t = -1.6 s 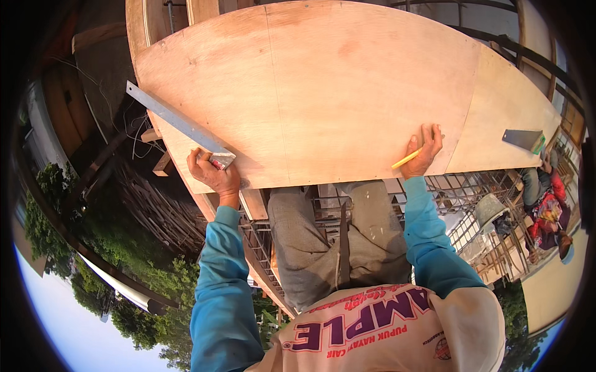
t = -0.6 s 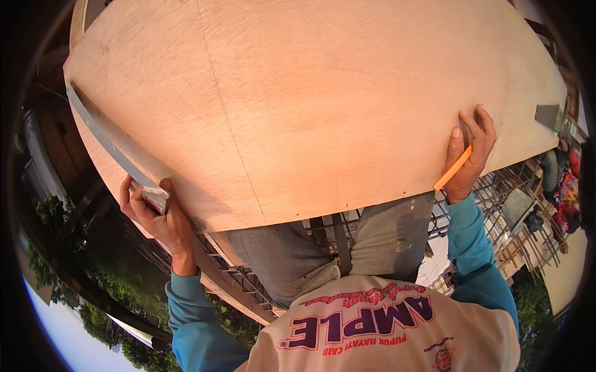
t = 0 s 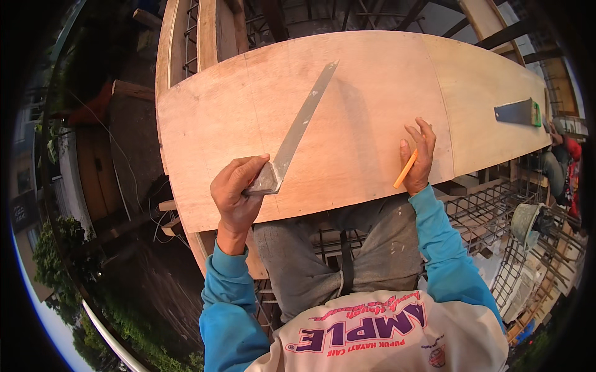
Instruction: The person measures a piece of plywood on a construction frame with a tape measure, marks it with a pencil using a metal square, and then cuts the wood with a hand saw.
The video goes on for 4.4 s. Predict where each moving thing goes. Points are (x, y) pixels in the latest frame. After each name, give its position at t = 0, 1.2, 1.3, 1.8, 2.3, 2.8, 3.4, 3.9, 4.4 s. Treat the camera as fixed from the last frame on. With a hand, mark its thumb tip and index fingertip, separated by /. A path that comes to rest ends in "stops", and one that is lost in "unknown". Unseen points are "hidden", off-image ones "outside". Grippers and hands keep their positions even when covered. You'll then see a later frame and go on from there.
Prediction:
metal try square: (294, 138) (293, 82) (296, 82) (296, 79) (296, 85) (299, 86) stops
orange carpenter pencil: (407, 167) (306, 170) (308, 168) (311, 166) (354, 114) (328, 35) (333, 71) (350, 138) (307, 27)
left hand: (272, 178)/(263, 158) (280, 37)/(268, 34) (288, 40)/(271, 35) (290, 38)/(270, 33) stops
right hand: (403, 142)/(407, 126) (304, 150)/(311, 131) (306, 149)/(313, 131) (311, 141)/(315, 131) (344, 92)/(328, 95) (305, 41)/(310, 38) (313, 86)/(316, 85) (328, 139)/(332, 137) (298, 41)/(302, 39)

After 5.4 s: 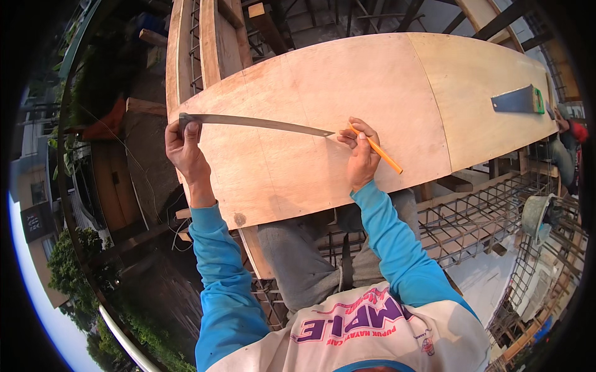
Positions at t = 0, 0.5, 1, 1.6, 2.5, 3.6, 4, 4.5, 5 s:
metal try square: (247, 122) (306, 193) (300, 170) (308, 167) stops
orange carpenter pencil: (375, 147) (345, 233) (344, 222) (329, 229) stops
left hand: (198, 122)/(193, 122) (307, 239)/(301, 245) (326, 220)/(322, 217) (307, 153)/(293, 124) (303, 143)/(293, 121) stops
right hand: (362, 134)/(353, 124) (328, 229)/(325, 219) (332, 221)/(312, 223) (315, 221)/(302, 226) (314, 226)/(304, 232) (314, 226)/(302, 229) (311, 226)/(301, 230) stops

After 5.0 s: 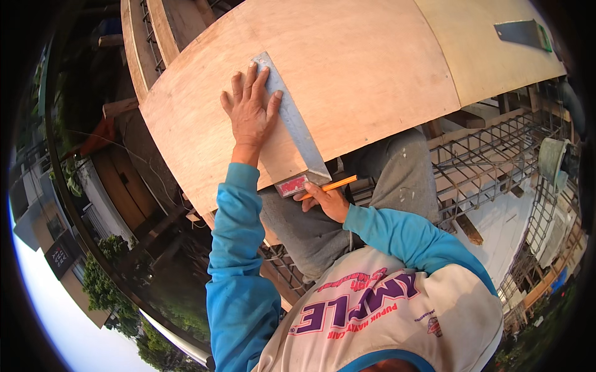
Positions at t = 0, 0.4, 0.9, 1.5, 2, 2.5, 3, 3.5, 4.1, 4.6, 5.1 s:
metal try square: (294, 122) (293, 121) (293, 121) (294, 120) (291, 120) (289, 123) (288, 125) (288, 125) (287, 125) (292, 126) (340, 112)
orange carpenter pencil: (329, 187) (330, 187) (329, 187) (332, 186) (340, 93) (314, 79) (312, 102) (326, 136) (310, 97) (354, 141) (388, 180)
right hand: (309, 184)/(300, 187) (309, 185)/(302, 188) (309, 186)/(304, 190) (314, 187)/(313, 197) (313, 90)/(313, 86) (294, 80)/(294, 75) (307, 112)/(307, 107) (325, 146)/(321, 142) (306, 102)/(301, 98) (348, 195)/(344, 193) (360, 174)/(349, 176)

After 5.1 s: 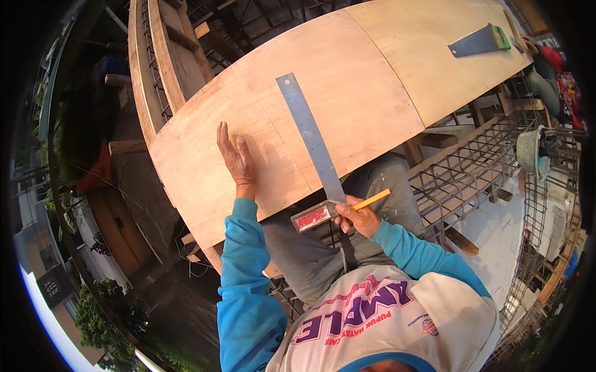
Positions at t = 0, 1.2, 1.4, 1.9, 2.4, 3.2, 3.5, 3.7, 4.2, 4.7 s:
metal try square: (315, 149) (556, 173) (558, 168) (561, 154) (561, 154) hidden hidden hidden hidden hidden
orange carpenter pencil: (366, 202) (550, 181) (549, 176) (545, 160) (535, 163) stops
left hand: (248, 136)/(231, 122) (395, 226)/(402, 204) (332, 229)/(331, 209) (246, 270)/(234, 263) (261, 274)/(252, 268) (276, 276)/(255, 275) (275, 277)/(260, 279) (267, 271)/(252, 276) (257, 256)/(250, 258) (258, 262)/(252, 265)
right hand: (342, 202)/(334, 206) (550, 170)/(544, 168) (546, 167)/(540, 165) (536, 162)/(534, 169) (536, 168)/(539, 166) (441, 183)/(444, 176) (420, 193)/(424, 190) (419, 197)/(423, 200) (420, 197)/(422, 198) (425, 201)/(426, 200)

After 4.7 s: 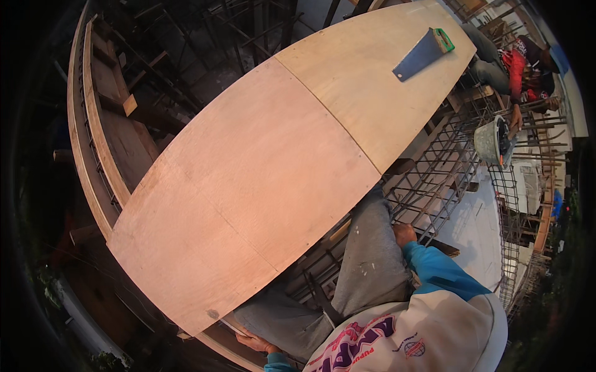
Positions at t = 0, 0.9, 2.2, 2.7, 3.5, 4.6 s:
hand saw with green handle: (425, 53) (421, 57) (481, 226) outside outside (209, 230)
left hand: (242, 329)/(237, 331) (249, 318)/(234, 326) (380, 299)/(359, 276) outside (339, 363)/(336, 335) (274, 317)/(244, 321)
right hand: (391, 232)/(392, 230) (412, 68)/(426, 83) (468, 178)/(458, 169) (307, 320)/(267, 292) (293, 321)/(299, 290) (224, 179)/(240, 161)

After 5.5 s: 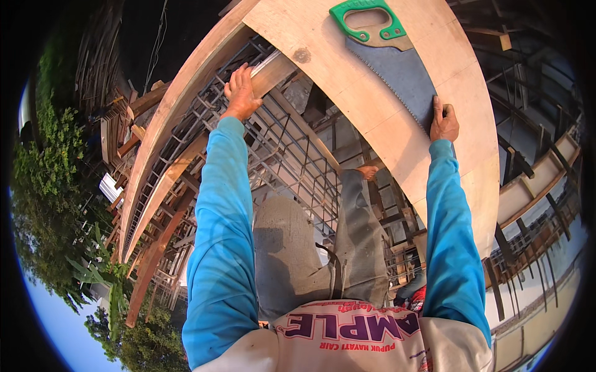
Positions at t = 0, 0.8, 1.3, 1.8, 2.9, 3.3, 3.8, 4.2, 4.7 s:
hand saw with green handle: (394, 67) (392, 68) (380, 50) (312, 89) (293, 228) (243, 214) (227, 233) (217, 240) (200, 263)
long framed plywood panel: (456, 167) (456, 167) (446, 175) (458, 141) (480, 236) (470, 197) (464, 180) (444, 175) (416, 192)
left hand: (258, 101)/(251, 68) (259, 101)/(251, 67) (268, 98)/(260, 65) (281, 100)/(277, 69) (296, 203)/(292, 213) (237, 196)/(237, 202) (219, 213)/(223, 221) (214, 224)/(218, 230) (196, 247)/(206, 251)
right hand: (435, 97)/(437, 111) (433, 94)/(435, 108) (411, 83)/(415, 100) (367, 127)/(371, 145) (361, 243)/(374, 239) (518, 182)/(509, 167) (509, 217)/(501, 205) (488, 233)/(484, 224) (448, 258)/(455, 248)

